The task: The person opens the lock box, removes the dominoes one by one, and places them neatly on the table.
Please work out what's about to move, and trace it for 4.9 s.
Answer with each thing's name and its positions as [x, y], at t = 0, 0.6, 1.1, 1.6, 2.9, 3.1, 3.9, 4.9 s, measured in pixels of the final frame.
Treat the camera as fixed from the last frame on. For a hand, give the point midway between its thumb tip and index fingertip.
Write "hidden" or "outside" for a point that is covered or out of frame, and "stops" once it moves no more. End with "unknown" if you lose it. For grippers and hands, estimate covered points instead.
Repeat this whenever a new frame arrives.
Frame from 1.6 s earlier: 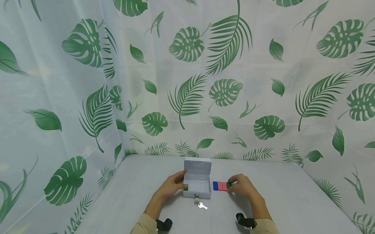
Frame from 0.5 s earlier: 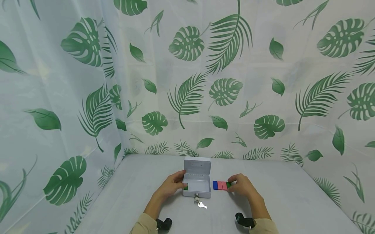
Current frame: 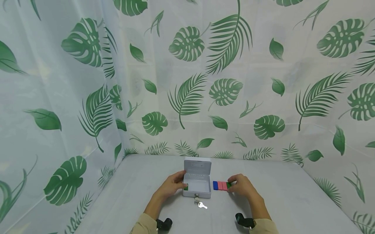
right hand: [234, 186] [234, 186] [233, 183] [230, 180] [220, 176] [218, 176] [214, 177] [207, 180]

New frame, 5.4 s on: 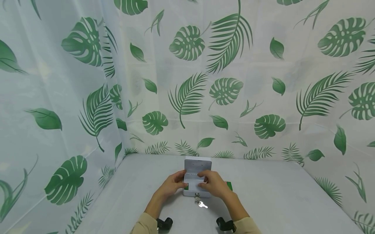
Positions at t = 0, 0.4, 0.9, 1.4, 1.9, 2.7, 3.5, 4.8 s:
right hand: [204, 180] [202, 180] [200, 181] [198, 182] [195, 182] [194, 183] [193, 184] [193, 187]

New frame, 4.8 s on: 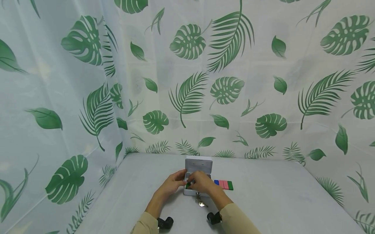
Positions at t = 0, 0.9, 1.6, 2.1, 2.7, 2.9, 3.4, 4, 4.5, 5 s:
green domino: [188, 185] [190, 183] [192, 180] [194, 179] [198, 178] [200, 178] [205, 177] [211, 177] [214, 177] [217, 176]
right hand: [194, 186] [195, 184] [198, 180] [200, 178] [203, 178] [205, 178] [211, 177] [216, 177] [220, 178] [223, 177]

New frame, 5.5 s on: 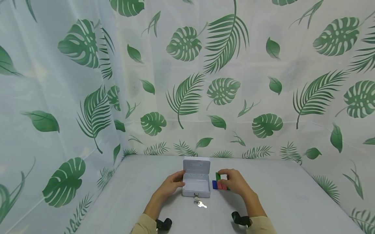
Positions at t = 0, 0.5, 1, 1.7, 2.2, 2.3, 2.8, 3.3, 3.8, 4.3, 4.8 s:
green domino: [218, 177] [221, 177] [224, 177] [228, 179] [231, 180] [230, 181] [232, 182] [233, 184] stops
right hand: [224, 177] [227, 177] [229, 178] [234, 179] [236, 181] [236, 181] [238, 182] stops

